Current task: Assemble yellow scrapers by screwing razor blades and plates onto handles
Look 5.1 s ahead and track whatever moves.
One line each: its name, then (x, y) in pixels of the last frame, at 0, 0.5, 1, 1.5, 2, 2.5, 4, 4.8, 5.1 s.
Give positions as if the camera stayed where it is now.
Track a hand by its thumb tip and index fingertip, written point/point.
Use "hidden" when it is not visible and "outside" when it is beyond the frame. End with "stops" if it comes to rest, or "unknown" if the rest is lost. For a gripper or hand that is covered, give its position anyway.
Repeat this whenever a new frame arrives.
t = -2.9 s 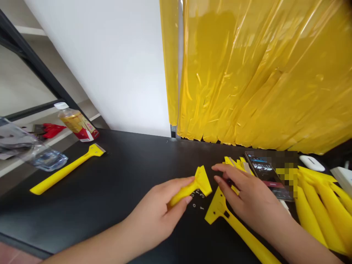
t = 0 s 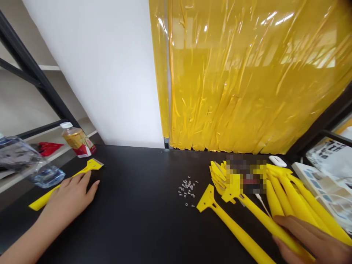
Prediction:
yellow scraper handle: (65, 184) (70, 183) (160, 203) (162, 201) (161, 204) (162, 204) (164, 207) stops
small red-handled screwdriver: hidden hidden hidden (218, 176) (207, 179) (206, 180) (205, 178) stops
silver razor blade: (98, 161) (100, 162) (181, 168) (184, 168) (185, 171) stops
yellow clamp plate: (95, 164) (96, 165) (179, 172) (182, 173) (183, 176) (184, 176) stops

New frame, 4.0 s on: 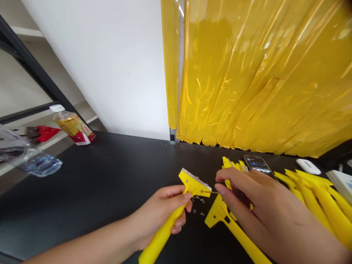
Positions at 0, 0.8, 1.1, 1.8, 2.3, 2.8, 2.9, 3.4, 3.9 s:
yellow scraper handle: (168, 225) (169, 225) (169, 226) (169, 225) (169, 230) (168, 233) stops
small red-handled screwdriver: (227, 192) (227, 188) (224, 188) (224, 189) (214, 191) (214, 194) (212, 192) (210, 186) (201, 186)
yellow clamp plate: (194, 184) (195, 185) (195, 185) (194, 185) (196, 189) (198, 192) stops
left hand: (193, 194)/(190, 203) (194, 195)/(190, 204) (193, 194)/(190, 204) (194, 194)/(191, 205) (195, 198)/(192, 212) (198, 201)/(192, 216) (198, 202)/(193, 216) (198, 202)/(193, 216) (197, 203)/(194, 213)
right hand: (225, 189)/(217, 184) (225, 186)/(218, 181) (225, 186)/(216, 181) (231, 193)/(220, 189) (222, 197)/(218, 206) (223, 200)/(209, 202) (221, 196)/(210, 195) (218, 187)/(210, 189) (210, 182)/(202, 185)

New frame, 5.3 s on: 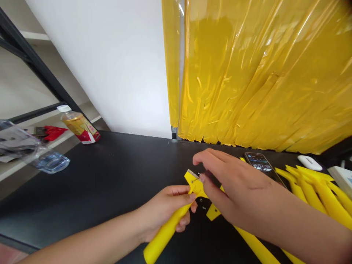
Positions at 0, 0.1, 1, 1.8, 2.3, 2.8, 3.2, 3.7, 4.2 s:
yellow scraper handle: (172, 224) (172, 225) (171, 225) (171, 225) (172, 224) (173, 193) stops
small red-handled screwdriver: (200, 177) (201, 175) (201, 175) (202, 173) (205, 171) (241, 180) (254, 175) hidden hidden
silver razor blade: (194, 174) (194, 175) (194, 175) (194, 174) (196, 175) (204, 178) (207, 182) (212, 172) (218, 165)
yellow clamp plate: (197, 186) (199, 186) (198, 186) (196, 185) (199, 186) (199, 181) (201, 184) (206, 177) (214, 164)
left hand: (198, 195)/(195, 203) (198, 195)/(194, 203) (197, 194)/(193, 201) (192, 192)/(193, 199) (193, 195)/(193, 200) (185, 193)/(195, 175) (186, 195)/(194, 176) (186, 195)/(193, 181) (178, 195)/(199, 191)
right hand: (208, 172)/(201, 174) (208, 172)/(203, 178) (208, 170)/(202, 173) (207, 172)/(198, 170) (210, 173)/(201, 171) (242, 179)/(241, 161) (238, 182)/(231, 170) (212, 187)/(226, 203) (221, 170)/(229, 180)

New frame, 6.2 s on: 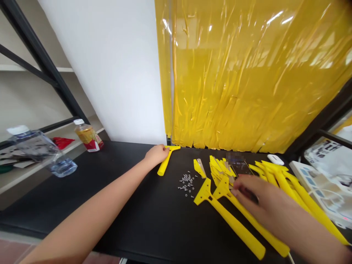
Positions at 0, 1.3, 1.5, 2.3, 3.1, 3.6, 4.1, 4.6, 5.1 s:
yellow scraper handle: (229, 219) (164, 193) (165, 194) (168, 200) (170, 204) (171, 205) (170, 207) (169, 207) (171, 212)
small red-handled screwdriver: (249, 194) hidden hidden hidden hidden hidden hidden hidden (217, 168)
silver razor blade: (201, 166) (201, 166) (201, 166) (203, 170) (205, 174) (206, 175) (205, 175) (204, 176) (204, 164)
right hand: (235, 189)/(235, 190) (218, 174)/(203, 169) (217, 178)/(200, 171) (209, 175)/(203, 177) (209, 179)/(211, 178) (213, 177)/(214, 180) (212, 178)/(211, 180) (211, 179)/(213, 180) (204, 168)/(208, 174)

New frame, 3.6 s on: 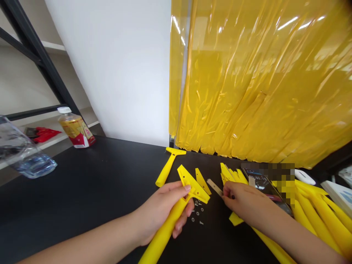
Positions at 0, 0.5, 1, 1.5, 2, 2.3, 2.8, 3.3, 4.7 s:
yellow scraper handle: (169, 223) (168, 224) (167, 225) (169, 231) (173, 241) (173, 245) (159, 218) (158, 222) (160, 225)
small red-handled screwdriver: hidden hidden hidden (240, 187) (234, 205) (230, 209) hidden hidden hidden
silver razor blade: (216, 188) (214, 189) (213, 190) (216, 176) (209, 201) (204, 202) (188, 177) (190, 181) (192, 185)
yellow clamp plate: (202, 182) (202, 182) (202, 182) (202, 182) (202, 182) (202, 182) (202, 182) (206, 186) (209, 192)
left hand: (192, 185)/(189, 205) (192, 186)/(189, 207) (193, 186)/(190, 206) (200, 191)/(199, 201) (208, 205)/(207, 221) (208, 207)/(204, 219) (189, 173)/(186, 186) (190, 176)/(188, 191) (193, 181)/(190, 194)
right hand: (228, 195)/(228, 199) (226, 197)/(225, 198) (226, 197)/(228, 199) (221, 184)/(226, 193) (211, 206)/(225, 219) (209, 213)/(220, 225) (218, 187)/(205, 185) (220, 191)/(209, 191) (212, 194)/(210, 185)

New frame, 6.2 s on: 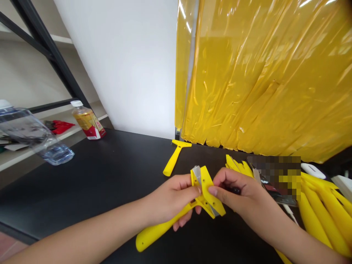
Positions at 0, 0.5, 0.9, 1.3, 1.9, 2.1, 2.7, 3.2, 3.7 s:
yellow scraper handle: (172, 220) (173, 223) (184, 191) (168, 191) (174, 208) (171, 201) (172, 204) (178, 216) (176, 215)
silver razor blade: (199, 180) (213, 189) (207, 177) (211, 177) (198, 166) (193, 159) (195, 160) (202, 171) (202, 170)
yellow clamp plate: (212, 191) (206, 195) (201, 180) (208, 183) (201, 174) (194, 165) (194, 168) (201, 180) (200, 179)
left hand: (206, 187)/(205, 197) (214, 207)/(207, 205) (203, 189)/(208, 190) (196, 190)/(212, 166) (203, 173)/(201, 188) (194, 165)/(192, 177) (196, 168)/(191, 184) (204, 181)/(203, 191) (203, 178)/(201, 192)
right hand: (208, 187)/(215, 195) (204, 193)/(217, 197) (216, 183)/(223, 197) (206, 195)/(216, 205) (217, 176)/(214, 185) (216, 187)/(212, 191) (213, 190)/(213, 193) (219, 184)/(221, 192) (219, 185)/(214, 190)

